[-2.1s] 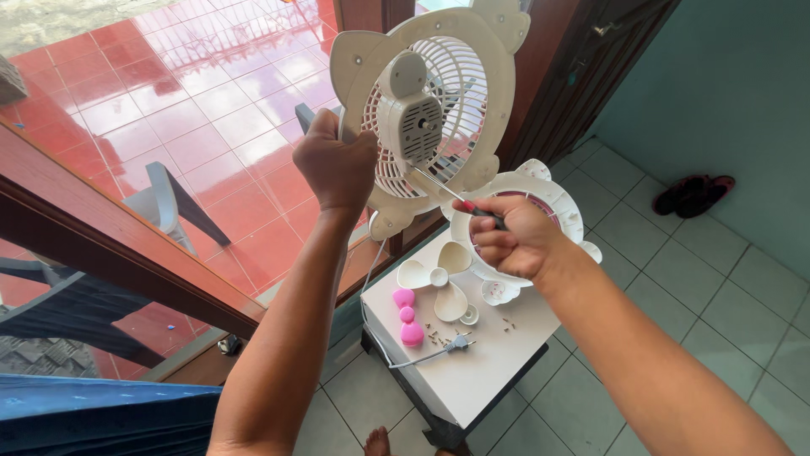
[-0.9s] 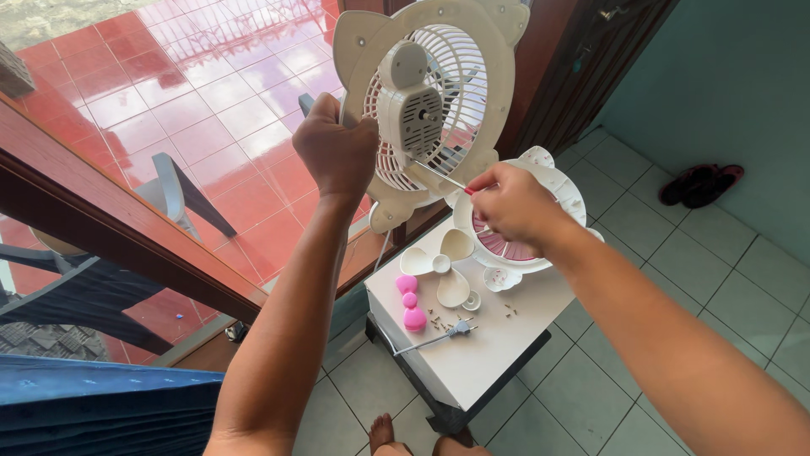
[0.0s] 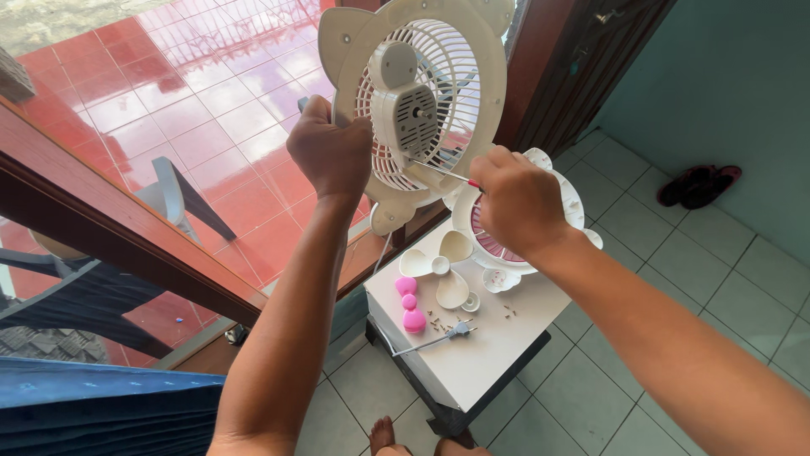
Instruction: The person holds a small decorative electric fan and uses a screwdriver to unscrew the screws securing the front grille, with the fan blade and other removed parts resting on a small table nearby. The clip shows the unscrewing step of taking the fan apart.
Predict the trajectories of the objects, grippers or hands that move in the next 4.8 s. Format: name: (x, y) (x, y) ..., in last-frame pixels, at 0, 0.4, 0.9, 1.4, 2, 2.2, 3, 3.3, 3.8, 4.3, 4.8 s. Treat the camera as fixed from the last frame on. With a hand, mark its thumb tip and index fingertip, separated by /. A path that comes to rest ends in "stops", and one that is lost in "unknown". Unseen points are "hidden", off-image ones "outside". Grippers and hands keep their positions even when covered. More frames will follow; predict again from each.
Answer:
cream cat-shaped fan housing with motor: (418, 106) (411, 102) (399, 94) (399, 89) (405, 110) (401, 129) (362, 221) stops
red and black screwdriver: (472, 184) (464, 181) (480, 151) (477, 127) (474, 146) (467, 176) (414, 243) (403, 238) (402, 240) (399, 241) (409, 246)
left hand: (355, 115)/(334, 132) (349, 113)/(330, 130) (330, 111)/(318, 118) (328, 111)/(318, 113) (338, 131)/(330, 128) (334, 151)/(327, 152) (313, 244)/(304, 240) (313, 248)/(304, 241) (309, 244)/(299, 241) (317, 242)/(307, 238) (318, 240)/(305, 235)
right hand: (491, 190)/(482, 184) (472, 187)/(481, 211) (487, 163)/(499, 143) (484, 137)/(487, 109) (481, 157)/(484, 134) (472, 187)/(472, 162) (418, 252)/(415, 232) (408, 244)/(405, 225) (408, 246)/(403, 228) (397, 244)/(405, 230) (418, 254)/(406, 246)

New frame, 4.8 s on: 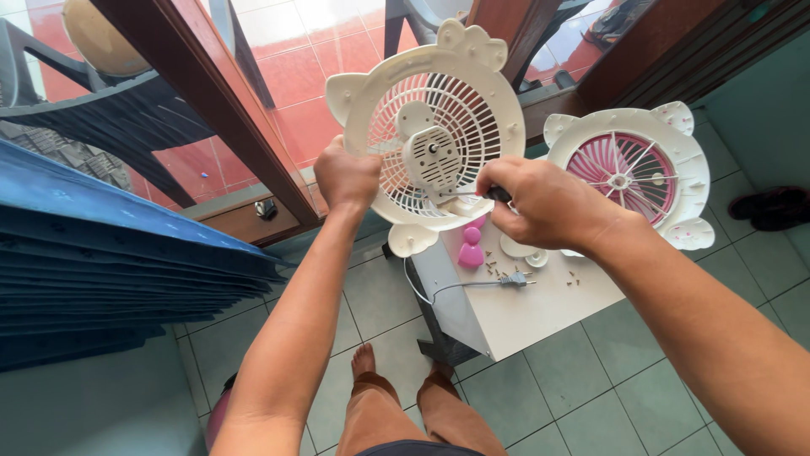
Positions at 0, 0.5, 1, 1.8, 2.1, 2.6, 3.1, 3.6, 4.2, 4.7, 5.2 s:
red and black screwdriver: (490, 193) (464, 191) (464, 186) (473, 177) (479, 168) (476, 179) (488, 176) (494, 176) (489, 190) (488, 191) (496, 198)
right hand: (497, 205)/(485, 191) (499, 204)/(488, 201) (468, 188)/(476, 175) (479, 168)/(490, 152) (476, 177)/(489, 153) (492, 185)/(482, 177) (496, 183)/(496, 161) (505, 190)/(498, 166) (502, 202)/(496, 178) (500, 202)/(495, 181) (498, 203)/(505, 186)

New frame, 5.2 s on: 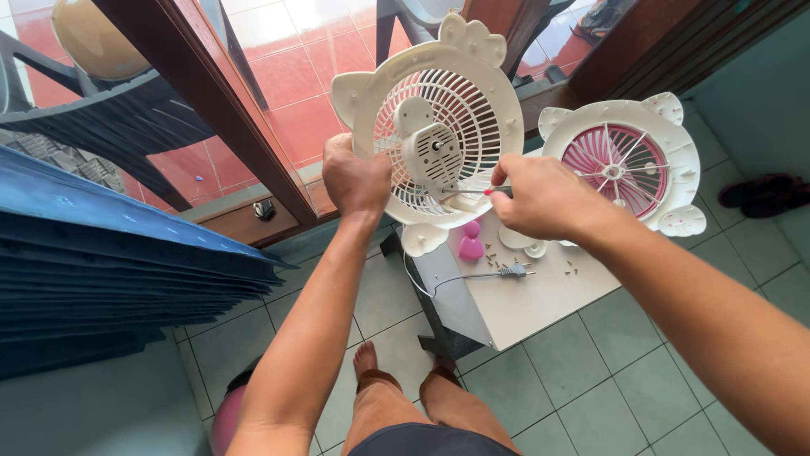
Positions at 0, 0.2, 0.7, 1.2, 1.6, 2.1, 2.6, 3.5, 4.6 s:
red and black screwdriver: (490, 191) (480, 192) (491, 195) (489, 186) (487, 192) (471, 188) (490, 196) stops
left hand: (378, 149)/(367, 140) (382, 151)/(374, 147) (386, 146)/(377, 140) (381, 147)/(372, 140) (386, 145)/(376, 140) (388, 148)/(378, 144) (392, 148)/(381, 142) (392, 143)/(383, 137) (385, 152)/(375, 139)
right hand: (492, 196)/(498, 179) (509, 200)/(496, 189) (504, 204)/(504, 194) (494, 187)/(498, 195) (495, 198)/(496, 192) (510, 204)/(496, 197) (505, 197)/(504, 211) (497, 195)/(495, 209) (503, 205)/(507, 192)

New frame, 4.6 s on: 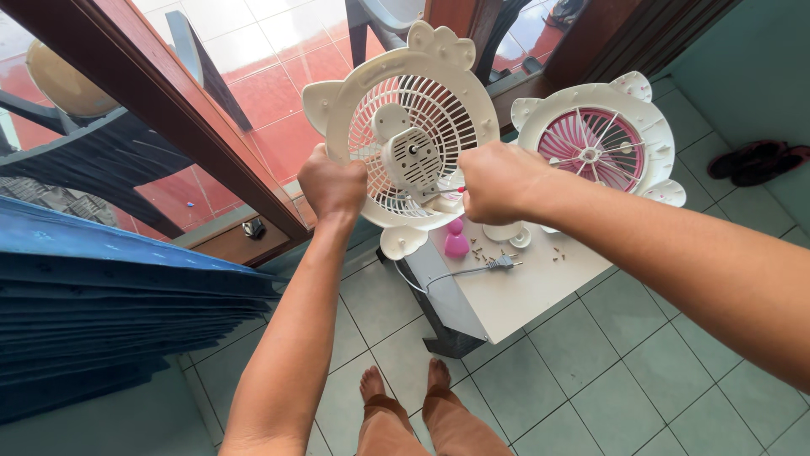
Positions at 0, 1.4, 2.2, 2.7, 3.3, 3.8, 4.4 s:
cream cat-shaped fan housing with motor: (413, 144) (419, 143) (412, 149) (408, 157) stops
red and black screwdriver: (461, 189) (441, 194) (463, 182) (479, 191) (470, 190) (461, 193) (453, 194)
left hand: (355, 157)/(344, 146) (359, 152)/(349, 142) (351, 161)/(339, 155) (343, 177)/(332, 171) (331, 177)/(322, 171) (331, 178)/(324, 170) (338, 174)/(328, 167)
right hand: (473, 196)/(477, 183) (465, 202)/(462, 204) (462, 191)/(462, 170) (487, 200)/(494, 176) (480, 199)/(486, 175) (469, 206)/(473, 181) (457, 209)/(457, 183)

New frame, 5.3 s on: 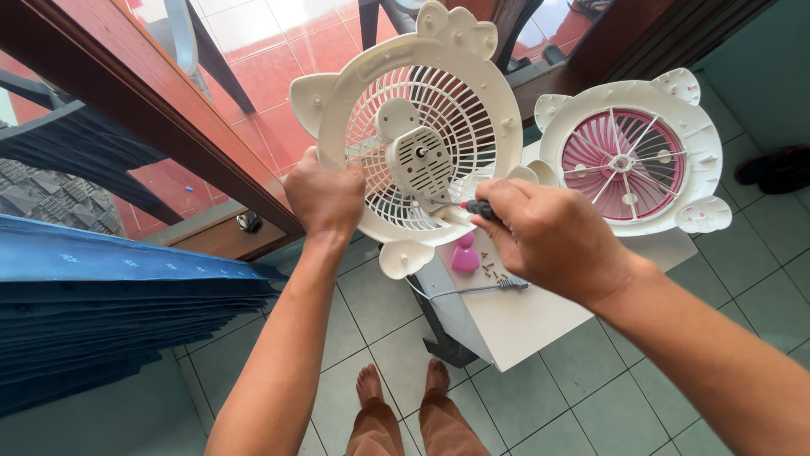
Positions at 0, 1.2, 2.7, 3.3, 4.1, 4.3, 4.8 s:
red and black screwdriver: (470, 205) (469, 196) (444, 182) (441, 183) (455, 172) (449, 171) (452, 164)
right hand: (480, 222)/(482, 195) (478, 211)/(491, 192) (451, 181)/(471, 174) (452, 183)/(451, 166) (456, 185)/(449, 169) (443, 186)/(441, 167) (451, 175)/(457, 162)

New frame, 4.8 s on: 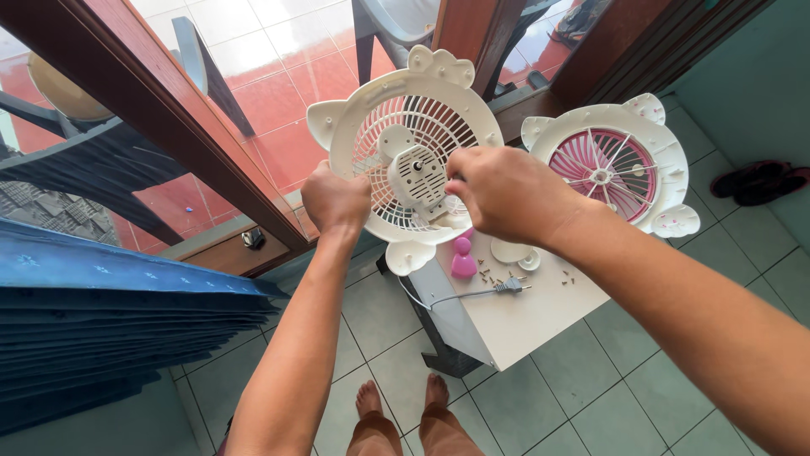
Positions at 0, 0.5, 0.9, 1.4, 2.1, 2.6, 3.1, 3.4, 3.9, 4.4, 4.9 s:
cream cat-shaped fan housing with motor: (416, 161) (418, 162) (420, 166) (413, 169) (422, 166) (434, 163) (441, 164) (442, 164) (443, 163) (436, 162) (448, 163)
red and black screwdriver: (453, 181) (440, 215) (505, 203) (498, 211) (480, 220) (481, 220) (512, 226) (505, 229) (495, 223) (489, 223) (486, 221)
left hand: (360, 173)/(345, 167) (359, 173)/(346, 169) (356, 181)/(346, 176) (349, 186)/(337, 180) (360, 179)/(347, 176) (377, 176)/(367, 171) (386, 174)/(378, 161) (387, 175)/(378, 158) (391, 174)/(378, 168) (383, 172)/(371, 168) (394, 173)/(381, 170)
right hand: (453, 191)/(458, 180) (482, 220)/(454, 211) (538, 207)/(514, 195) (512, 225)/(506, 208) (508, 234)/(489, 218) (522, 232)/(515, 229) (520, 222)/(512, 236) (517, 222)/(512, 234) (503, 230)/(499, 222) (485, 228)/(479, 205) (504, 229)/(495, 225)

